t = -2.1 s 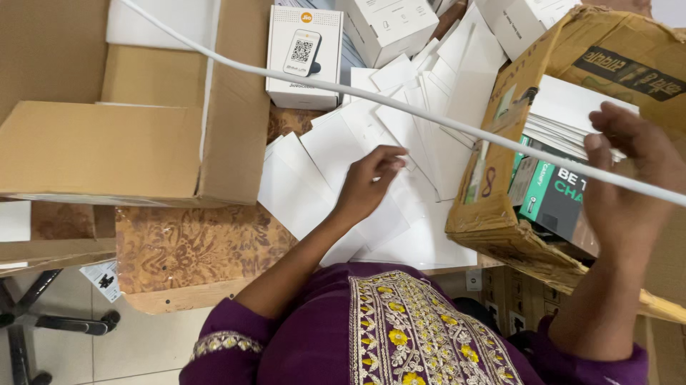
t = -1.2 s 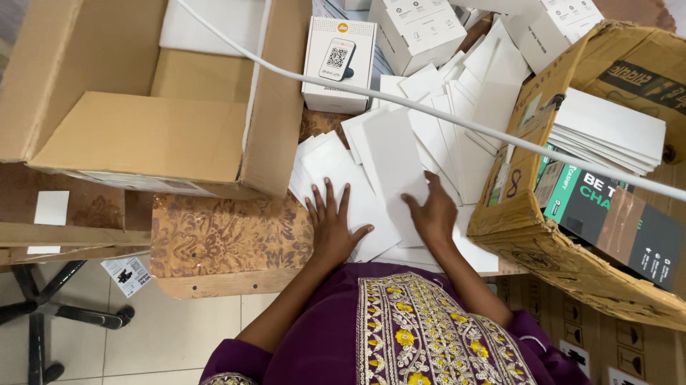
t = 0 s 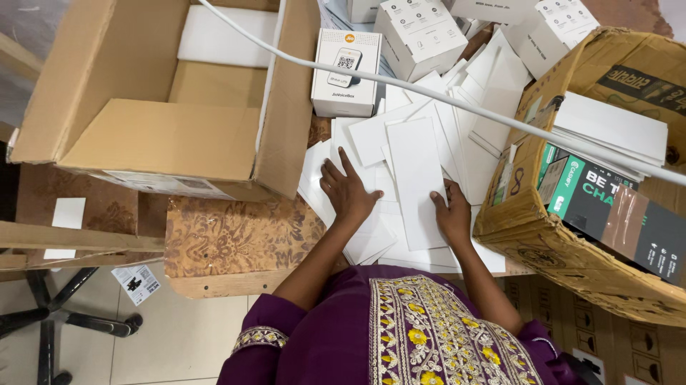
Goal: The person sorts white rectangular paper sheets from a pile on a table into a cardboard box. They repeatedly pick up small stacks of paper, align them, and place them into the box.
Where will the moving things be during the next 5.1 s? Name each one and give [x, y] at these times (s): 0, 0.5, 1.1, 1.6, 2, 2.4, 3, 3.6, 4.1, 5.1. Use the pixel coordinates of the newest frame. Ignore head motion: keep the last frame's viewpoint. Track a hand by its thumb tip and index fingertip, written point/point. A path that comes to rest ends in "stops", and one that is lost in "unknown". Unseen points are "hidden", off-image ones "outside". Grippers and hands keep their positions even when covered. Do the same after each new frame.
stack of white paper sheets: [416, 182] [415, 184] [416, 183] [404, 191] [410, 187] [407, 188] [404, 187] [412, 179] [414, 177] [412, 172]
left hand: [381, 191]/[337, 149] [359, 219]/[310, 175] [348, 236]/[302, 188] [366, 212]/[327, 182] [346, 210]/[298, 189] [338, 207]/[320, 206] [333, 204]/[337, 196] [347, 195]/[322, 180] [350, 174]/[322, 165] [410, 179]/[378, 148]
right hand: [432, 191]/[439, 180] [431, 193]/[437, 183] [430, 193]/[436, 184] [405, 202]/[418, 186] [414, 194]/[424, 180] [415, 193]/[423, 181] [421, 190]/[426, 178] [419, 191]/[427, 179] [419, 192]/[426, 182] [415, 198]/[429, 184]

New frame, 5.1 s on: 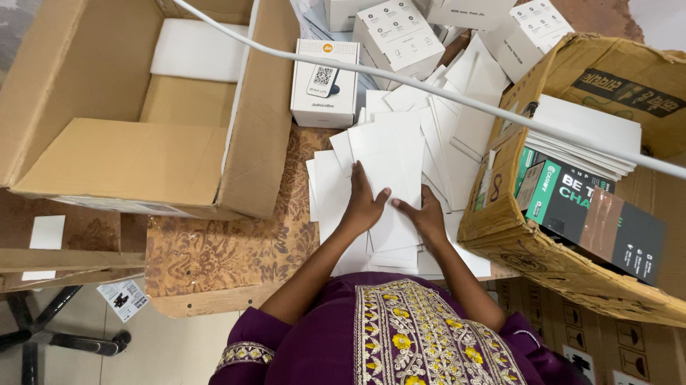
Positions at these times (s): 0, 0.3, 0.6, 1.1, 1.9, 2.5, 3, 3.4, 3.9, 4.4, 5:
stack of white paper sheets: [390, 180] [393, 165] [416, 142] [415, 161] [610, 116] [637, 119] [628, 122] [636, 112] [600, 125] stops
stack of white paper sheets: hidden hidden hidden hidden hidden hidden hidden hidden hidden [345, 210] [364, 205]
left hand: [390, 186]/[357, 157] [383, 179]/[347, 144] [388, 158]/[377, 129] [399, 171]/[386, 134] [548, 116]/[532, 80] [622, 88]/[608, 79] [622, 90]/[609, 88] [661, 85]/[645, 74] [382, 157]/[383, 148] [347, 216]/[310, 193] [364, 200]/[359, 188]
right hand: [396, 205]/[410, 191] [403, 194]/[411, 173] [421, 175]/[435, 149] [409, 174]/[418, 152] [659, 125]/[654, 121] [653, 132]/[649, 134] [627, 139]/[611, 143] [646, 127]/[652, 114] [475, 192]/[482, 165] [387, 222]/[411, 187] [386, 212]/[403, 181]

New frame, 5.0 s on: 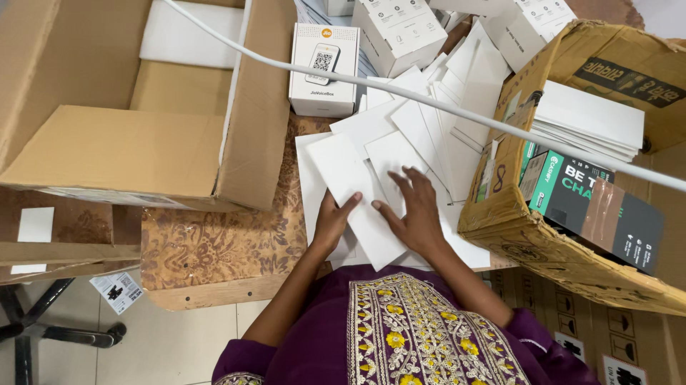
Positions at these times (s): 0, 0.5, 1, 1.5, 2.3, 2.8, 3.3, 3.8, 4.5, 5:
stack of white paper sheets: [356, 199] [368, 190] [366, 188] [363, 186] [380, 194] [372, 176] [374, 180] [435, 161] [590, 133] [650, 106]
left hand: [355, 193]/[351, 181] [360, 191]/[354, 178] [353, 187]/[353, 178] [325, 186]/[345, 197] [371, 185]/[361, 176] [356, 177]/[358, 181] [372, 181]/[362, 165] [416, 178]/[409, 147] [466, 176]/[456, 145] [616, 90]/[599, 65]
right hand: [378, 206]/[395, 174] [429, 172]/[452, 156] [433, 184]/[436, 175] [361, 212]/[371, 199] [447, 164]/[463, 148] [384, 201]/[393, 185] [376, 201]/[415, 169] [424, 178]/[448, 152] [633, 157]/[656, 132] [683, 134]/[683, 125]

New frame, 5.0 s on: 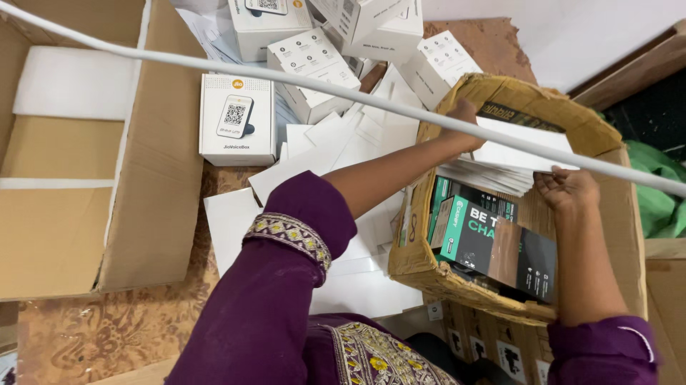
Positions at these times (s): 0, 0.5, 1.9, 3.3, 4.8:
stack of white paper sheets: [520, 144] [498, 146] [465, 169] stops
stack of white paper sheets: hidden hidden [314, 226] [289, 256] [329, 239]
left hand: [488, 133]/[473, 109] [478, 131]/[471, 118] [261, 277]/[262, 266] [216, 289]/[193, 281] [167, 260]/[152, 250]
right hand: [555, 164]/[555, 155] [512, 164]/[503, 165] [304, 270]/[344, 223] [296, 254]/[314, 223] [340, 237]/[350, 213]

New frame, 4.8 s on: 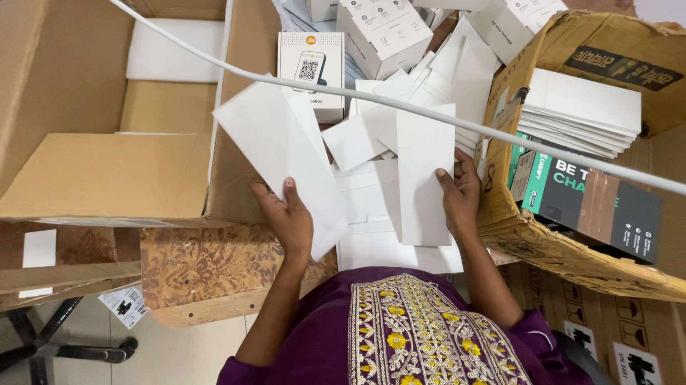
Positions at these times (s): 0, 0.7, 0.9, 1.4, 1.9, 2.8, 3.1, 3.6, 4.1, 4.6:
stack of white paper sheets: [426, 174] [408, 177] [365, 176] [312, 162] [360, 190] [375, 180] [374, 181] [371, 181] [370, 189] [427, 171]
left hand: [290, 180]/[276, 172] [383, 196]/[372, 175] [358, 189]/[345, 174] [317, 184]/[294, 169] [355, 194]/[343, 182] [368, 192]/[357, 184] [360, 183]/[356, 188] [369, 185]/[358, 185] [372, 196]/[352, 180] [408, 186]/[393, 157]
right hand: [438, 172]/[449, 149] [391, 198]/[410, 171] [390, 206]/[406, 170] [420, 192]/[421, 181] [401, 165]/[408, 148] [412, 189]/[415, 175] [437, 117]/[478, 104] [433, 151]/[444, 136] [389, 198]/[417, 168] [416, 190]/[434, 166]

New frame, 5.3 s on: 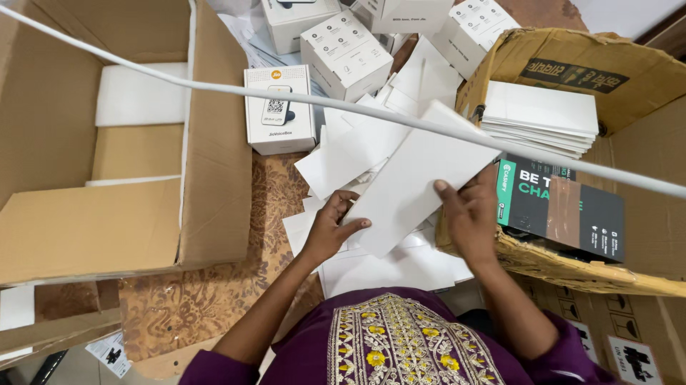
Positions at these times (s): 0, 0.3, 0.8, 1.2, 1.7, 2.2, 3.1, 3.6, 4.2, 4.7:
stack of white paper sheets: [421, 180] [543, 126] [580, 86] [565, 96] [552, 89] [520, 117] stops
stack of white paper sheets: [386, 274] [386, 274] [386, 274] [386, 274] [386, 274] [386, 274] [349, 250] [329, 232] [306, 254] [303, 256]
left hand: [370, 219]/[361, 199] [454, 148]/[440, 118] [558, 59]/[542, 42] [545, 70]/[539, 69] [565, 97]/[567, 88] [394, 204]/[401, 194] [334, 269]/[332, 233] [315, 263]/[312, 245] [319, 269]/[320, 263] [315, 271]/[310, 263]
right hand: [438, 184]/[443, 191] [609, 121]/[615, 106] [611, 100]/[604, 98] [580, 108]/[577, 105] [559, 123]/[560, 108] [504, 176]/[505, 165] [367, 281]/[369, 227] [348, 258]/[362, 215] [362, 256]/[365, 218] [363, 264]/[382, 209]

